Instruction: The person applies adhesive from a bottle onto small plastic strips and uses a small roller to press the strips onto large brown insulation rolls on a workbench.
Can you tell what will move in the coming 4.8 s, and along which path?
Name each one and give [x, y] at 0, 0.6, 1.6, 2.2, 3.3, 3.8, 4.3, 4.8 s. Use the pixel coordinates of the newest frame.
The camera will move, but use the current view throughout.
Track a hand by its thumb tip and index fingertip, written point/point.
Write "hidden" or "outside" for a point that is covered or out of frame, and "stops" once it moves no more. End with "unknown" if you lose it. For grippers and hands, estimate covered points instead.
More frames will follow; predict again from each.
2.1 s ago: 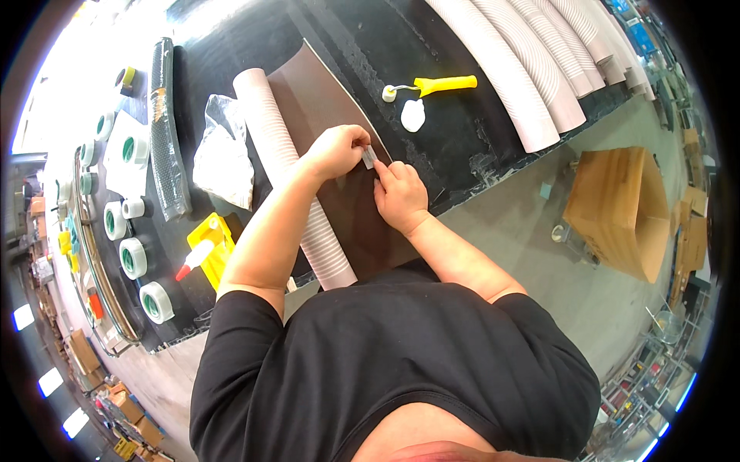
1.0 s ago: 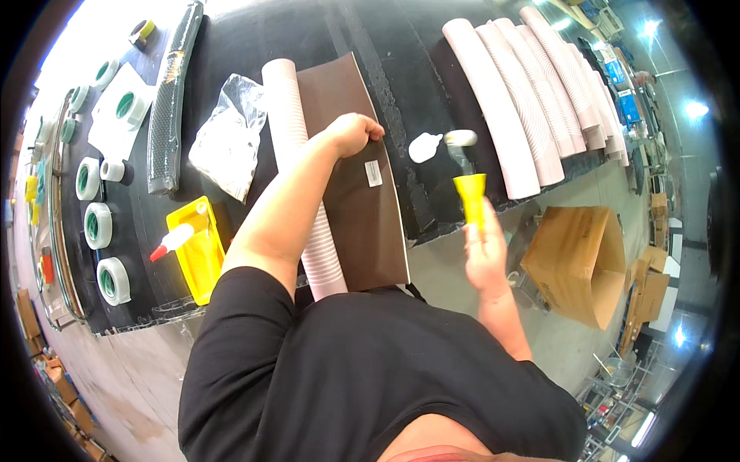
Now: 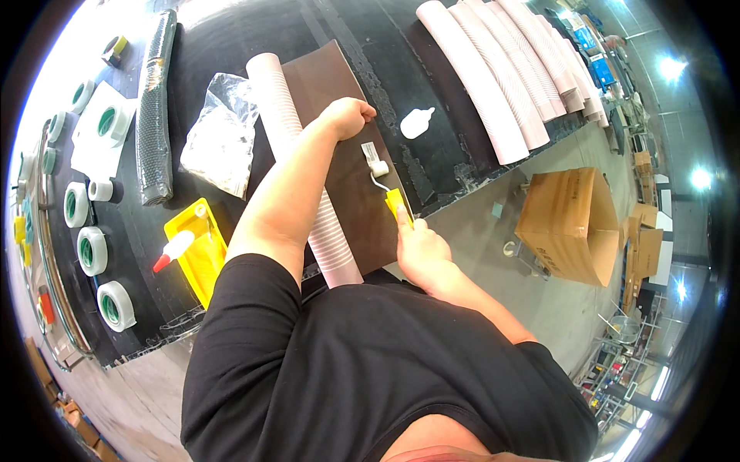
small roller with yellow handle: [393, 198] [391, 183] [386, 173] [385, 171] [390, 175] [401, 194] [395, 196] [447, 124]
left hand: [354, 119]/[371, 115] [355, 120]/[374, 117] [357, 118]/[373, 115] [355, 119]/[370, 114] [355, 120]/[368, 115] [354, 119]/[367, 113] [354, 122]/[365, 115] [330, 125]/[328, 113]
right hand: [404, 238]/[405, 207] [402, 221]/[400, 193] [397, 208]/[398, 182] [394, 204]/[397, 178] [401, 207]/[397, 183] [407, 228]/[406, 201] [410, 228]/[402, 205] [448, 153]/[458, 131]

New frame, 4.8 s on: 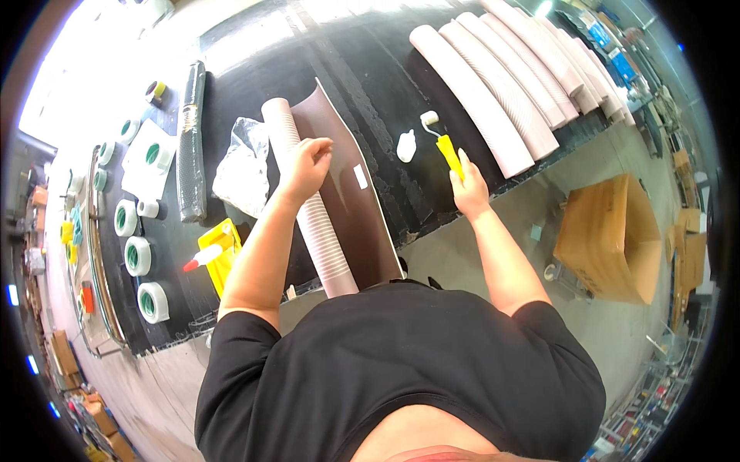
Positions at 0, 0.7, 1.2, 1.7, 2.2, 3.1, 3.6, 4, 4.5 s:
small roller with yellow handle: [445, 144] [394, 93] [414, 105] [419, 108] [425, 108] [350, 137] [347, 117] stops
small white glue bottle: [406, 147] [406, 147] [406, 147] [406, 147] [406, 147] [406, 147] [406, 147] [406, 147] [487, 148]
rolled pink mat with brown backing: [319, 196] [316, 197] [296, 185] [277, 121] [257, 88] [256, 94] stops
small white label strip: [361, 177] [356, 181] [329, 168] [307, 105] hidden hidden hidden hidden hidden
left hand: [330, 156]/[329, 145] [328, 239]/[282, 222] [313, 221]/[270, 206] [282, 147]/[251, 133] [280, 108]/[250, 97] [326, 272]/[316, 259] [325, 249]/[321, 236] [411, 247]/[415, 236] [454, 157]/[445, 150]
right hand: [453, 174]/[461, 151] [404, 116]/[405, 97] [424, 136]/[417, 123] [427, 140]/[422, 127] [435, 139]/[428, 126] [359, 168]/[351, 153] [382, 210]/[390, 197] [387, 171]/[407, 136] [481, 156]/[481, 139]

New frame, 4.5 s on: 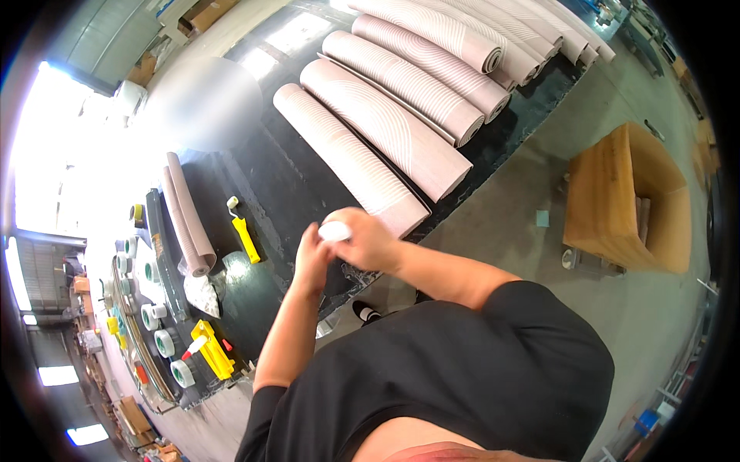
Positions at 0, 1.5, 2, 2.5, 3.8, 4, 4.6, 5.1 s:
small roller with yellow handle: [242, 230] [242, 230] [242, 230] [242, 230] [263, 223] [240, 225] [354, 221] [370, 237]
small white glue bottle: [335, 231] [280, 238] [258, 310] [259, 327] [297, 306] [293, 320] [294, 298] [259, 252]
rolled pink mat with brown backing: [347, 159] [282, 250] [286, 248] [286, 248] [286, 248] [286, 248] [286, 248] [297, 243]
clear plastic bag of white strips: [202, 295] [202, 295] [202, 295] [194, 305] [331, 171] stops
left hand: [331, 235]/[329, 224] [300, 274]/[272, 254] [266, 310]/[256, 310] [270, 325]/[262, 320] [313, 317]/[309, 289] [310, 331]/[304, 302] [308, 310]/[296, 289] [275, 256]/[271, 243]
right hand: [332, 243]/[328, 224] [276, 252]/[274, 234] [206, 274]/[195, 275] [189, 285]/[187, 285] [259, 220]/[264, 213] [247, 234]/[234, 218] [378, 239]/[371, 208] [324, 284]/[324, 244]

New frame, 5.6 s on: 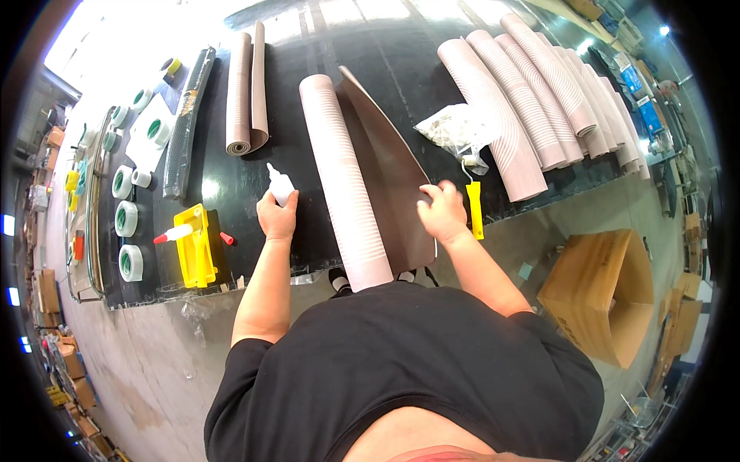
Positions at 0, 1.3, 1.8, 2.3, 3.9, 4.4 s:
small white glue bottle: [281, 187] [398, 135] [411, 135] [443, 158] [434, 151] [434, 140]
rolled pink mat with brown backing: [358, 182] [343, 180] stops
left hand: [295, 194]/[281, 188] [408, 146]/[407, 138] [413, 136]/[418, 138] [390, 151]/[401, 141] [394, 133]/[408, 129] [399, 147]/[413, 138]
right hand: [429, 203]/[422, 191] [472, 166]/[472, 158] [426, 156]/[421, 154] [455, 161]/[437, 160] [434, 150]/[429, 145] [440, 138]/[430, 143]

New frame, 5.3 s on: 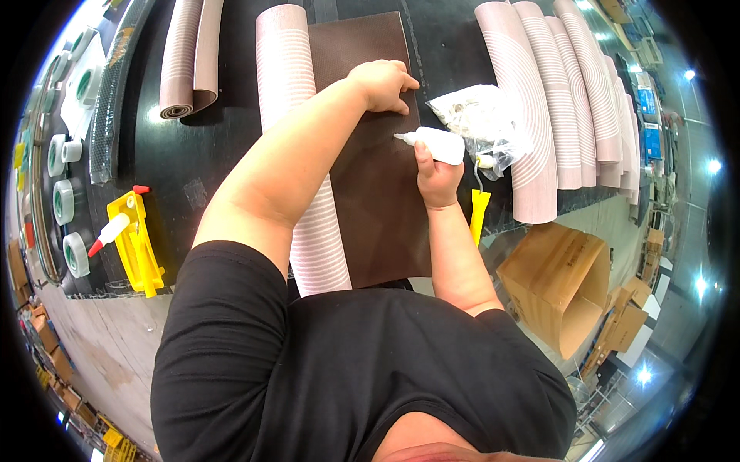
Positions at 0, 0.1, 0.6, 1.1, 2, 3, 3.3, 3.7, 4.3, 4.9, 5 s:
small white glue bottle: [437, 144] [437, 144] [438, 147] [436, 145] [444, 155] [441, 148] [442, 148] [443, 152] [444, 164] [439, 168] [435, 167]
right hand: [417, 144]/[420, 137] [418, 143]/[419, 136] [419, 144]/[419, 140] [418, 143]/[418, 137] [421, 151]/[419, 148] [421, 144]/[423, 137] [422, 145]/[424, 139] [422, 148]/[422, 144] [424, 159]/[424, 158] [414, 168]/[418, 161] [411, 167]/[418, 160]

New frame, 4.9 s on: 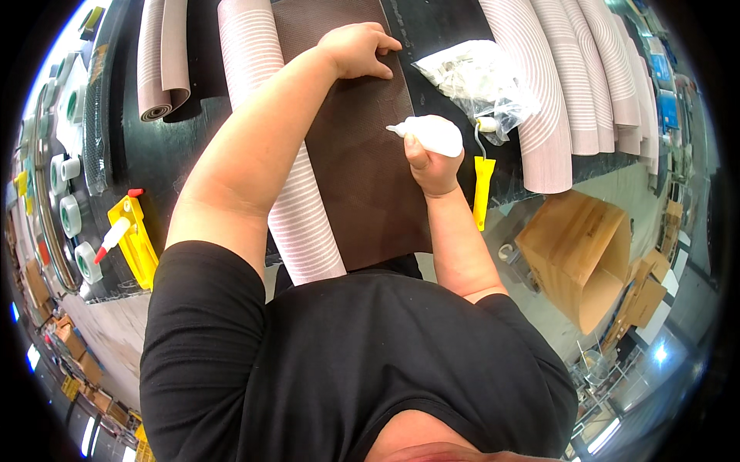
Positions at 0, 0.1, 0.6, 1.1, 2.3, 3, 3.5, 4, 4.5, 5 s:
small white glue bottle: [432, 134] [429, 133] [440, 132] [432, 126] [464, 27] outside [418, 0] outside stops
left hand: [384, 74]/[396, 48] [384, 74]/[396, 48] [384, 75]/[395, 50] [386, 75]/[396, 49] [395, 66]/[402, 43] outside [415, 15]/outside [420, 10]/outside [451, 79]/[466, 69] [446, 77]/[463, 66]
right hand: [404, 136]/[409, 129] [400, 136]/[409, 127] [411, 131]/[415, 125] [406, 128]/[412, 119] [489, 26]/[462, 20] [436, 52]/[422, 44] [503, 122]/[504, 116] [507, 108]/[522, 106] [493, 93]/[500, 97] [494, 85]/[497, 86]

